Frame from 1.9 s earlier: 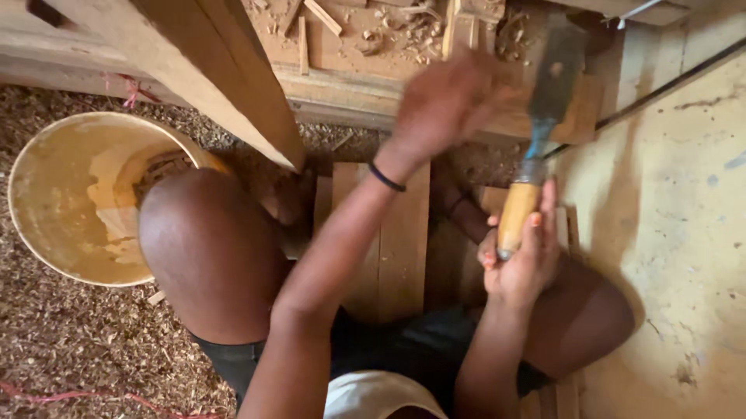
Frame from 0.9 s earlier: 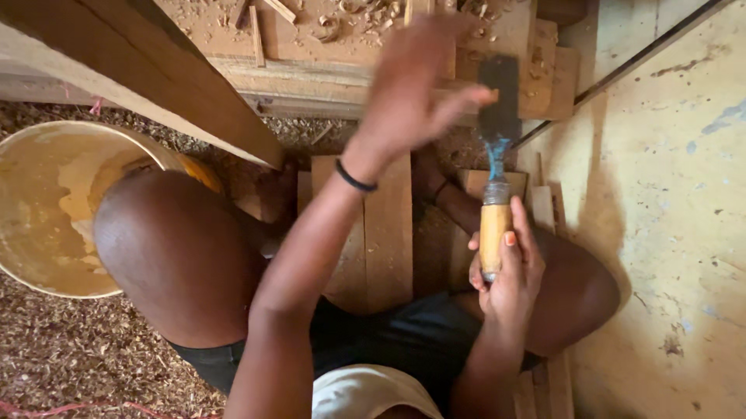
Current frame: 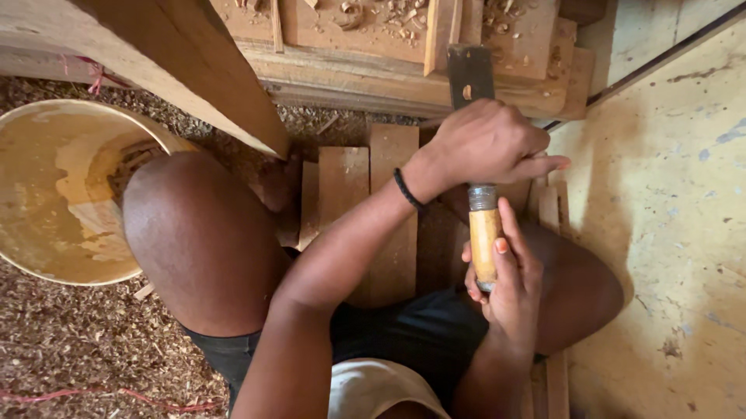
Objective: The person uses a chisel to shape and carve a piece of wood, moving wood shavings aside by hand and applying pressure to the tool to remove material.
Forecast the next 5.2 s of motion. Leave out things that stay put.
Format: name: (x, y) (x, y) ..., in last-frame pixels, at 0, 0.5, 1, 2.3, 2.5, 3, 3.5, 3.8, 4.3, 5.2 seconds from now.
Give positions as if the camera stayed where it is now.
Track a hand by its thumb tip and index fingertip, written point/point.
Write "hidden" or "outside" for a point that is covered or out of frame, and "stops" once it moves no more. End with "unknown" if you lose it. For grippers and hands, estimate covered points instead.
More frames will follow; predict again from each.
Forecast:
wide chisel with wooden handle: (480, 172) (470, 155) (475, 119) (483, 163) (481, 164) (475, 163) (461, 158) (465, 145) (463, 134) (511, 124)
left hand: (562, 164)/(514, 159) (555, 150)/(507, 142) (560, 114)/(522, 103) (566, 158)/(522, 148) (566, 160)/(519, 148) (561, 148)/(509, 142) (541, 144)/(495, 139) (538, 134)/(505, 132) (536, 122)/(500, 119) (455, 55)/(437, 11)
right hand: (504, 238)/(501, 200) (480, 224)/(488, 185) (483, 183)/(492, 145) (514, 228)/(506, 188) (509, 229)/(503, 189) (487, 231)/(491, 187) (461, 222)/(469, 179) (462, 216)/(472, 174) (461, 204)/(471, 162) (501, 189)/(519, 153)

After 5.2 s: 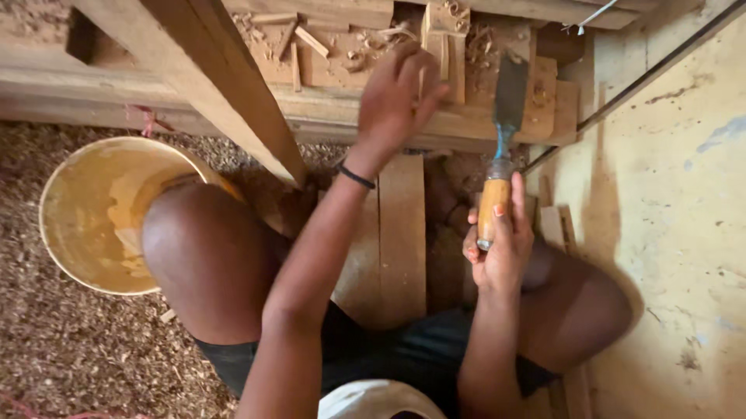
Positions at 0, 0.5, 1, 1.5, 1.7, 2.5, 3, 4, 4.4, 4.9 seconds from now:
wide chisel with wooden handle: (502, 149) (493, 171) (506, 187) (483, 197) (480, 193) (468, 182) (462, 141) (486, 185) (478, 181) (475, 177)
left hand: (446, 93)/(428, 59) (442, 98)/(437, 63) (466, 106)/(444, 49) (554, 202)/(511, 191) (550, 196)/(508, 187) (541, 182)/(501, 175) (537, 136)/(498, 129) (563, 175)/(522, 170) (551, 167)/(511, 165) (550, 164)/(505, 156)
right hand: (497, 207)/(513, 175) (481, 228)/(506, 198) (509, 243)/(522, 214) (509, 256)/(507, 222) (508, 254)/(505, 220) (482, 246)/(487, 211) (465, 195)/(478, 164) (511, 247)/(511, 210) (500, 243)/(502, 205) (491, 241)/(495, 202)

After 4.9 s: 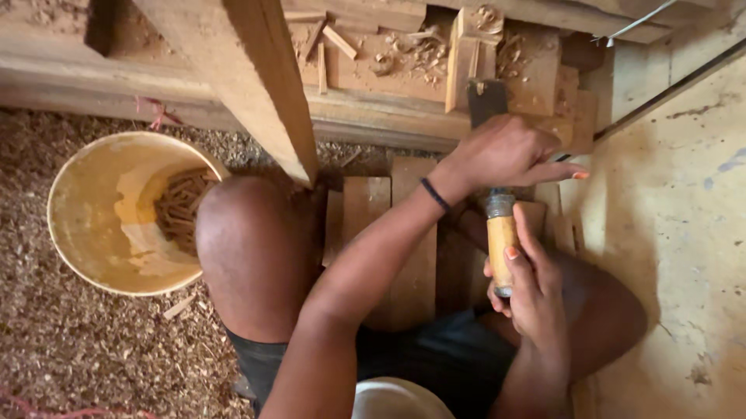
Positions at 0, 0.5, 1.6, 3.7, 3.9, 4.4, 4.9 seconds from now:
wide chisel with wooden handle: (497, 184) (485, 158) (530, 185) (512, 177) stops
thin wood strip: (474, 59) (474, 59) (473, 61) hidden hidden hidden (334, 30)
left hand: (576, 175)/(527, 165) (563, 150)/(520, 143) (467, 102)/(463, 66) outside (310, 12)/outside (358, 49)/(319, 17) (421, 65)/(368, 10)
right hand: (511, 249)/(514, 210) (485, 224)/(497, 184) (522, 238)/(542, 212) (497, 235)/(520, 211) (491, 233)/(516, 209) (490, 235)/(514, 211) (493, 232)/(518, 206)

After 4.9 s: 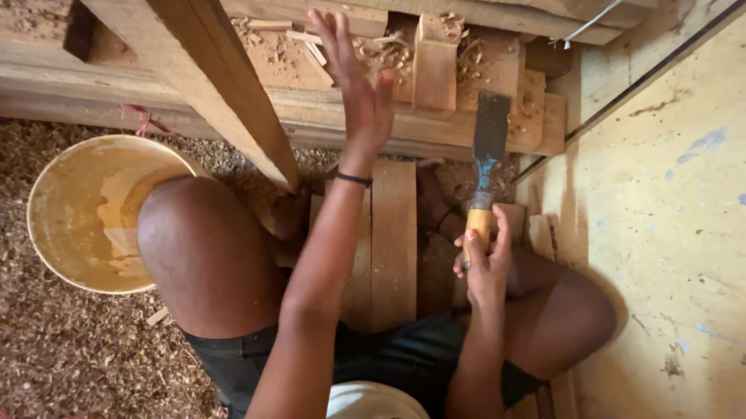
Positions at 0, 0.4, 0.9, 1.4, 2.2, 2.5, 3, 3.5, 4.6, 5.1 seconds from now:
pale short wood strip: (316, 54) (316, 54) (316, 54) (322, 58) (413, 62) (444, 88) (440, 81) (444, 77) hidden hidden
left hand: (385, 69)/(334, 20) (302, 60)/(293, 37) (319, 66)/(289, 57) (323, 73)/(302, 74) (392, 80)/(386, 74) (427, 87)/(424, 73) (407, 60)/(426, 50) (442, 64)/(439, 46) (434, 66)/(420, 77) (431, 47)/(411, 60)
right hand: (469, 231)/(493, 206) (460, 232)/(486, 207) (460, 236)/(486, 212) (458, 236)/(483, 211) (456, 237)/(481, 211) (456, 240)/(480, 215) (455, 243)/(483, 217) (454, 240)/(481, 214) (447, 242)/(476, 214) (447, 242)/(475, 214)

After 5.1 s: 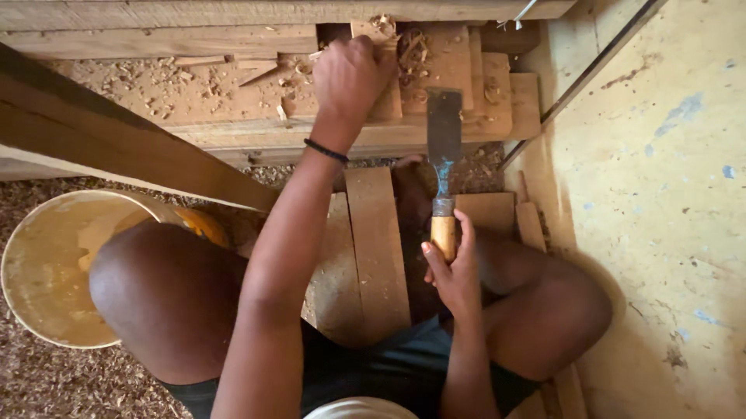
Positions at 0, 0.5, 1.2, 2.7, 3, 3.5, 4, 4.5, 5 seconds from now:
wide chisel with wooden handle: (443, 180) (446, 179) (456, 180) (437, 194) (434, 190) (424, 180) (416, 145) (492, 153) (462, 168)
left hand: (379, 45)/(363, 62) (380, 104)/(372, 82) (391, 91)/(379, 80) (495, 187)/(469, 181) (493, 177)/(461, 176) (477, 163)/(450, 168) (463, 132)/(450, 125) (409, 107)/(387, 90) (394, 108)/(381, 79)
right hand: (426, 245)/(453, 212) (433, 241)/(459, 212) (451, 241)/(474, 211) (462, 258)/(468, 224) (455, 258)/(464, 223) (435, 249)/(448, 213) (417, 210)/(431, 173) (494, 214)/(509, 185) (467, 226)/(483, 196)

